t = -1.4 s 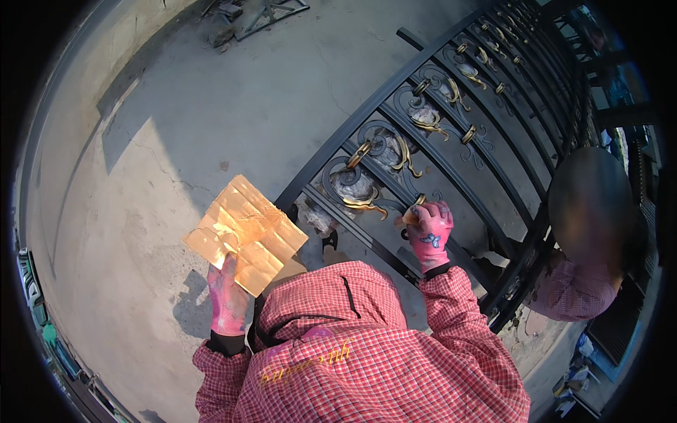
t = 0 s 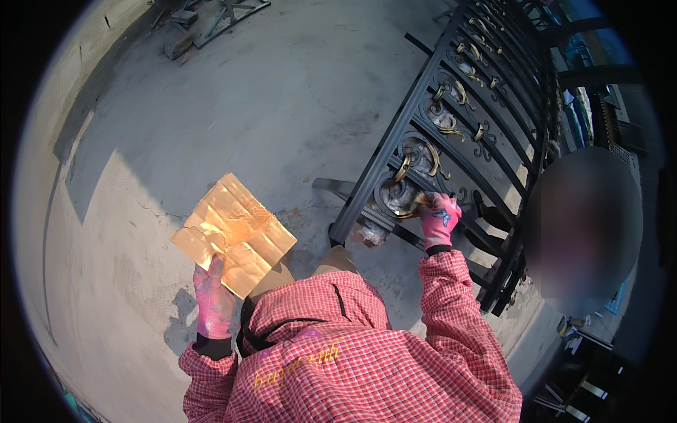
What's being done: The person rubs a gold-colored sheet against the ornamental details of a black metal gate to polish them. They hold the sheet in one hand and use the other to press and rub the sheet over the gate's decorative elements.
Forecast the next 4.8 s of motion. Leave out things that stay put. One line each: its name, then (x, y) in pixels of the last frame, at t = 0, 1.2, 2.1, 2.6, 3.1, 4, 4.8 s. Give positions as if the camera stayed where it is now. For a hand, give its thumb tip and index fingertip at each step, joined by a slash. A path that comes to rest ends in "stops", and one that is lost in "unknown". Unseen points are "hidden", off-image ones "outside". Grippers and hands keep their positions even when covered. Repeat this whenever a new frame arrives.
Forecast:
gold-coated cardboard sheet: (234, 235) (268, 78) (326, 14) (337, 6) (348, 7) (361, 13) (392, 17)
small gold-stained sponge: (420, 201) (307, 72) (443, 95) (442, 98) (436, 102) (435, 107) (421, 22)
left hand: (216, 256)/(216, 238) (243, 76)/(253, 78) outside/(307, 9) outside/(320, 0) outside/(330, 2) outside/(344, 8) (385, 6)/(381, 14)
right hand: (423, 206)/(429, 198) (305, 88)/(311, 61) (444, 100)/(445, 90) (441, 105)/(441, 96) (442, 107)/(444, 97) (438, 114)/(442, 102) (422, 30)/(430, 24)

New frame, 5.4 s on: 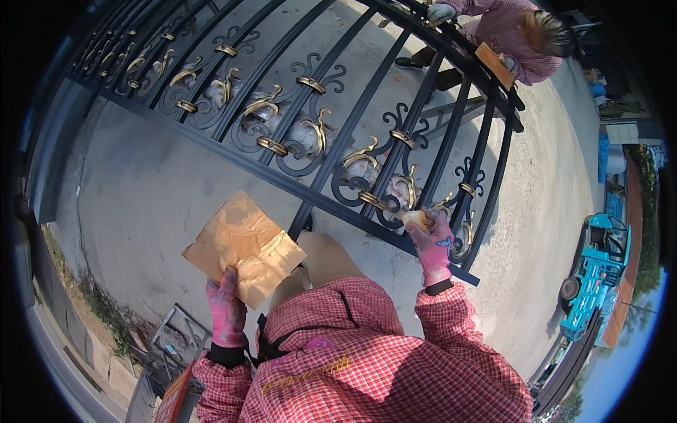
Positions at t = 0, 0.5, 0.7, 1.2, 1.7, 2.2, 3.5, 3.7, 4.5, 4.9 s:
gold-coated cardboard sheet: (244, 247) (256, 181) (264, 168) (249, 159) (238, 152) (247, 154) (256, 164) (251, 164) (253, 168) (283, 162)
small gold-stained sponge: (416, 220) (400, 217) (401, 219) (384, 214) (372, 210) (419, 175) (390, 217) (381, 210) (390, 131) (322, 155)
left hand: (230, 267)/(227, 251) (233, 187)/(234, 181) (239, 172)/(241, 167) (225, 160)/(229, 156) (215, 152)/(218, 147) (223, 155)/(224, 150) (232, 164)/(233, 159) (228, 164)/(229, 160) (228, 175)/(231, 169) (264, 168)/(267, 166)
right hand: (407, 224)/(418, 213) (392, 218)/(401, 216) (396, 217)/(406, 219) (378, 215)/(393, 210) (370, 213)/(384, 204) (422, 180)/(427, 166) (378, 219)/(394, 213) (370, 217)/(384, 204) (391, 139)/(392, 124) (334, 165)/(334, 145)

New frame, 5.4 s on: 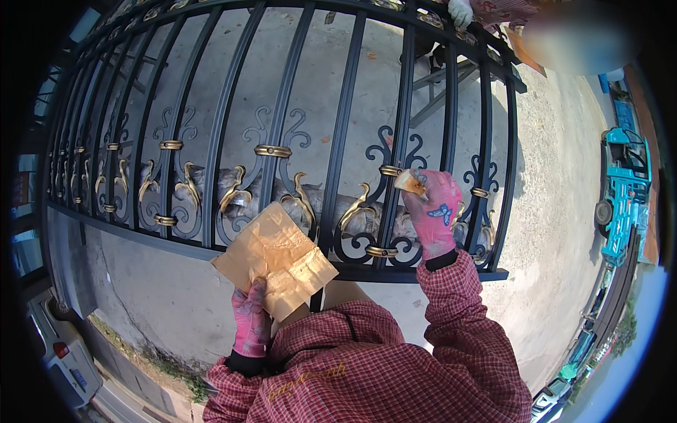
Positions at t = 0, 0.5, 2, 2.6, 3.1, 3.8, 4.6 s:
gold-coated cardboard sheet: (275, 260) (272, 261) (260, 257) (246, 261) (190, 283) (172, 232) (167, 208)
small gold-stained sponge: (410, 183) (392, 164) (418, 176) (419, 199) (242, 279) (303, 176) (312, 167)
left hand: (260, 279)/(259, 264) (256, 281)/(255, 268) (243, 279)/(238, 263) (228, 279)/(226, 263) (177, 299)/(183, 286) (157, 250)/(161, 236) (147, 218)/(154, 212)
right hand: (404, 197)/(410, 178) (394, 172)/(392, 156) (412, 178)/(417, 174) (412, 204)/(424, 192) (242, 293)/(243, 269) (295, 181)/(310, 165) (304, 171)/(318, 162)

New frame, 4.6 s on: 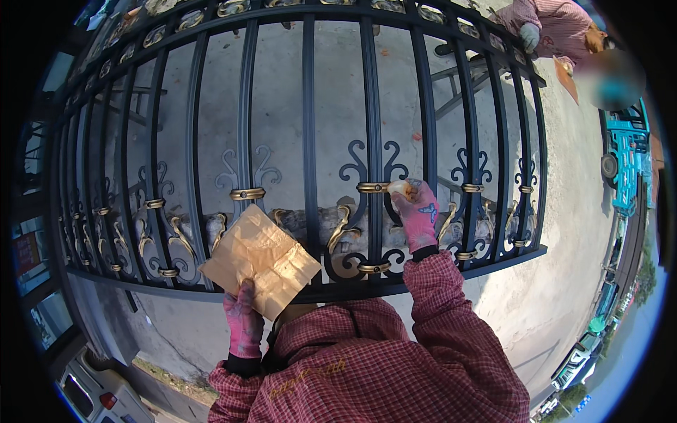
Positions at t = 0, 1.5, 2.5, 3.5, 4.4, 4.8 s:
gold-coated cardboard sheet: (261, 262) (263, 269) (257, 294) (264, 294) (248, 312) (228, 315)
small gold-stained sponge: (401, 190) (361, 218) (408, 261) (417, 257) (373, 270) (356, 249)
left hand: (244, 281)/(243, 269) (250, 290)/(250, 274) (240, 314)/(237, 297) (249, 316)/(243, 297) (239, 334)/(233, 317) (221, 336)/(217, 320)
right hand: (395, 196)/(404, 185) (357, 232)/(358, 202) (404, 265)/(416, 255) (411, 259)/(419, 254) (372, 277)/(375, 262) (357, 258)/(362, 241)

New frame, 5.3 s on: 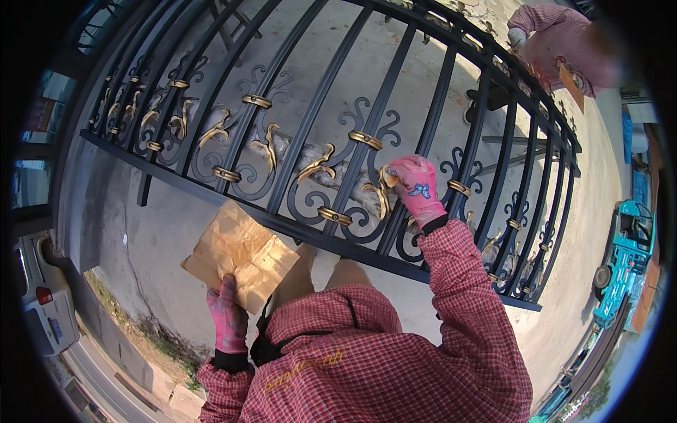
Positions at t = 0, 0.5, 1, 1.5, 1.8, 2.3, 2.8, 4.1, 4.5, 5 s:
gold-coated cardboard sheet: (240, 256) (247, 251) (244, 246) (230, 242) (224, 235) (222, 226) (215, 234) (213, 220) (228, 220) (226, 227)
small gold-stained sponge: (389, 177) (388, 172) (388, 168) (402, 158) (400, 172) (331, 185) (329, 186) (377, 126) (255, 176) (247, 197)
left hand: (226, 276)/(224, 262) (232, 272)/(229, 259) (228, 266)/(226, 254) (214, 260)/(215, 248) (208, 253)/(210, 241) (205, 245)/(209, 234) (201, 254)/(205, 244) (200, 241)/(205, 229) (215, 240)/(218, 229) (213, 246)/(214, 235)
right hand: (397, 179)/(389, 170) (393, 177)/(386, 165) (394, 173)/(389, 158) (400, 169)/(398, 152) (404, 183)/(406, 165) (333, 192)/(335, 167) (329, 199)/(334, 175) (373, 134)/(386, 116) (265, 195)/(249, 160) (256, 204)/(243, 188)

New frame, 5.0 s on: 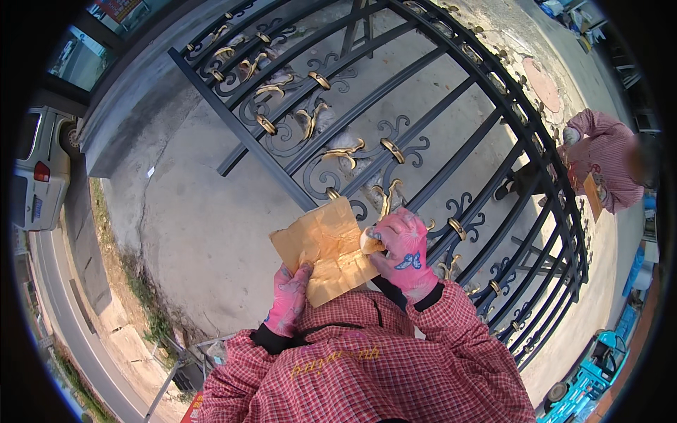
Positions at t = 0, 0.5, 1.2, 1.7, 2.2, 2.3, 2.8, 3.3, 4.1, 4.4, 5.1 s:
gold-coated cardboard sheet: (325, 251) (277, 242) (278, 237) (278, 239) (280, 242) (280, 243) (282, 246) (289, 247) (308, 251) (310, 251) (320, 252)
small gold-stained sponge: (371, 242) (404, 191) (395, 204) (383, 238) (376, 238) (376, 237) (395, 239) (391, 247) (454, 221) (468, 221) (466, 273)
left hand: (305, 262)/(306, 250) (262, 256)/(262, 246) (263, 250)/(262, 242) (263, 253)/(262, 244) (264, 257)/(263, 246) (264, 258)/(262, 247) (267, 261)/(265, 250) (272, 261)/(269, 246) (292, 266)/(288, 251) (296, 267)/(290, 251) unknown
right hand: (375, 251)/(374, 235) (412, 198)/(409, 184) (403, 204)/(399, 192) (380, 248)/(381, 223) (373, 247)/(376, 220) (372, 247)/(375, 220) (392, 249)/(394, 233) (390, 257)/(389, 236) (460, 220)/(455, 211) (473, 225)/(471, 214) (461, 280)/(468, 263)

